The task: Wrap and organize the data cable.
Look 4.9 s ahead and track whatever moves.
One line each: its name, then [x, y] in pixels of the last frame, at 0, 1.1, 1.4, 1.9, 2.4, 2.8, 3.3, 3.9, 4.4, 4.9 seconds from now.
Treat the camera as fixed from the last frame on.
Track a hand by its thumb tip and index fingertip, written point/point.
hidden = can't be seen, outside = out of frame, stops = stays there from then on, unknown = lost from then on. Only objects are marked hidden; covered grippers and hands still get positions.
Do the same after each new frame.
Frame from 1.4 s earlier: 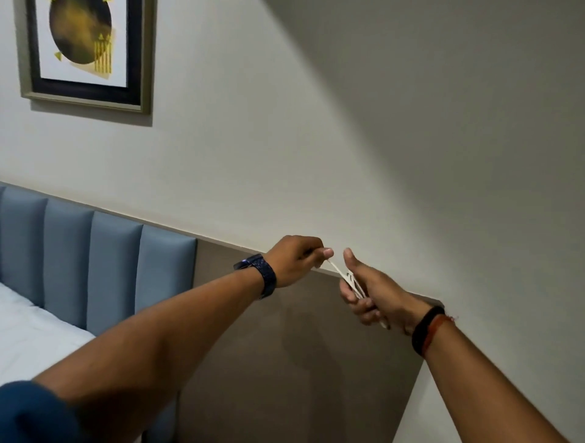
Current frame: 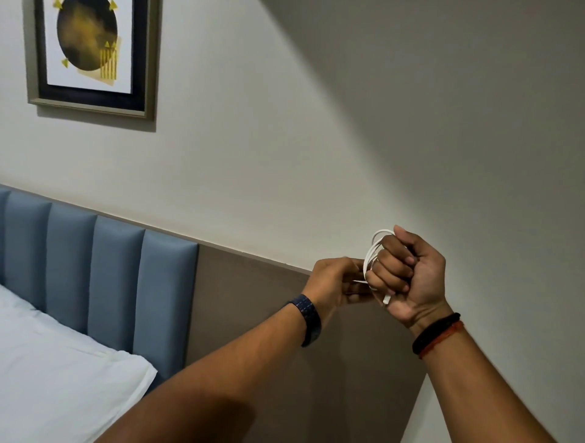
white data cable: [375, 256] [377, 263] [370, 259] [363, 266] [357, 271] [364, 273] [383, 283] [360, 272] stops
left hand: [359, 268]/[377, 271] [358, 254]/[355, 264] [353, 248]/[357, 257] [363, 267]/[359, 263] [355, 265]/[341, 251] [361, 261]/[341, 283] [355, 283]/[352, 289] [329, 258]/[331, 252] [333, 253]/[339, 248] [349, 254]/[351, 260]
right hand: [392, 230]/[409, 261] [392, 238]/[388, 265] [380, 243]/[375, 267] [371, 255]/[363, 269] [364, 271]/[361, 277] [367, 276]/[362, 275] [393, 276]/[388, 276] [373, 265]/[365, 263] [371, 260]/[367, 257] [365, 273]/[366, 269]

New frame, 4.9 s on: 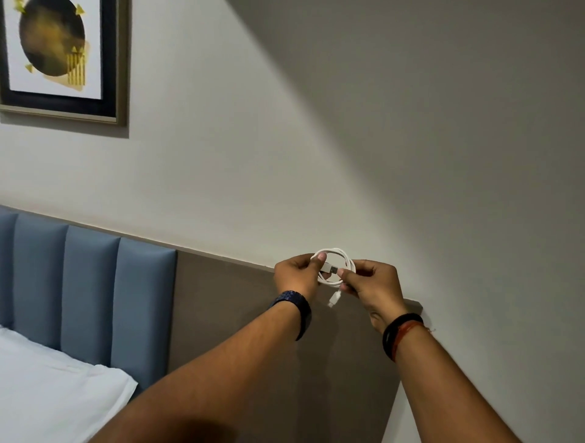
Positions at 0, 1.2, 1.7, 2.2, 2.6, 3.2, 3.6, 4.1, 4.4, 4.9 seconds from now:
white data cable: [334, 268] [345, 274] [346, 279] [344, 283] [341, 286] [335, 289] [335, 287] [342, 287] [338, 286] [335, 289]
left hand: [323, 254]/[325, 259] [334, 265]/[334, 272] [336, 272]/[335, 277] [333, 272]/[328, 286] [331, 276]/[328, 289] [323, 277]/[320, 292] [325, 274]/[321, 289] [330, 280]/[324, 295] [328, 278]/[322, 292] [321, 277]/[321, 285]
right hand: [339, 271]/[339, 267] [354, 277]/[358, 272] [354, 279]/[360, 272] [352, 284]/[355, 278] [348, 287]/[344, 282] [334, 301]/[349, 281] [345, 296]/[343, 287] [349, 290]/[351, 279] [348, 293]/[337, 281] [338, 302]/[338, 291]

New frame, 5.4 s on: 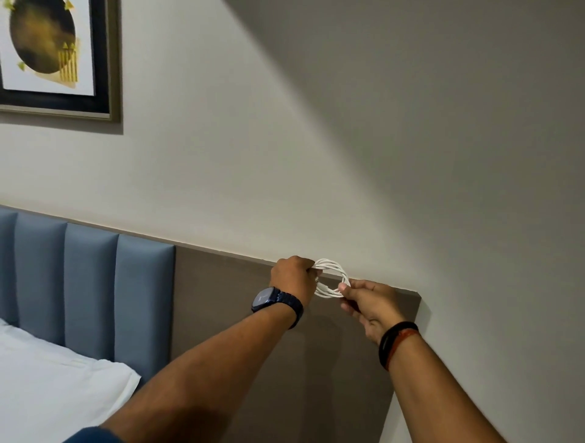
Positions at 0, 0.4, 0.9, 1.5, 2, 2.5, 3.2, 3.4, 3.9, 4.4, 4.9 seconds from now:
white data cable: [330, 279] [328, 280] [328, 279] [324, 281] [342, 283] [343, 287] [339, 289] [340, 289] [339, 286] [325, 293] [324, 296]
left hand: [312, 266]/[313, 278] [316, 266]/[314, 276] [312, 268]/[314, 278] [311, 270]/[312, 273] [331, 277]/[325, 285] [329, 279]/[328, 286] [324, 278]/[325, 282] [324, 275]/[328, 277] [322, 273]/[325, 278] [308, 280]/[309, 278] [310, 291]/[310, 293]
right hand: [336, 288]/[339, 288] [338, 294]/[341, 286] [335, 288]/[334, 284] [349, 306]/[341, 297] [348, 290]/[347, 282] [350, 288]/[346, 293] [351, 293]/[341, 292] [345, 282]/[345, 294] [337, 285]/[333, 286] [342, 315]/[337, 306] [345, 309]/[340, 302]

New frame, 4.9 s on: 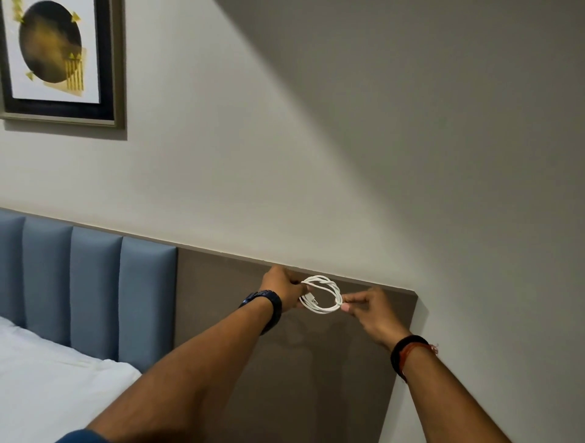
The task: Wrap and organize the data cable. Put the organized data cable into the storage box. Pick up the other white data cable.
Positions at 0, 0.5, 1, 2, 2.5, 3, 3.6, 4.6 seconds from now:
white data cable: [321, 294] [333, 293] [343, 346] outside outside outside outside outside
left hand: [307, 290]/[307, 291] [323, 289]/[320, 297] [334, 344]/[330, 350] outside outside outside outside outside
right hand: [341, 306]/[337, 299] [339, 294]/[344, 302] [350, 347]/[349, 341] outside outside outside outside outside

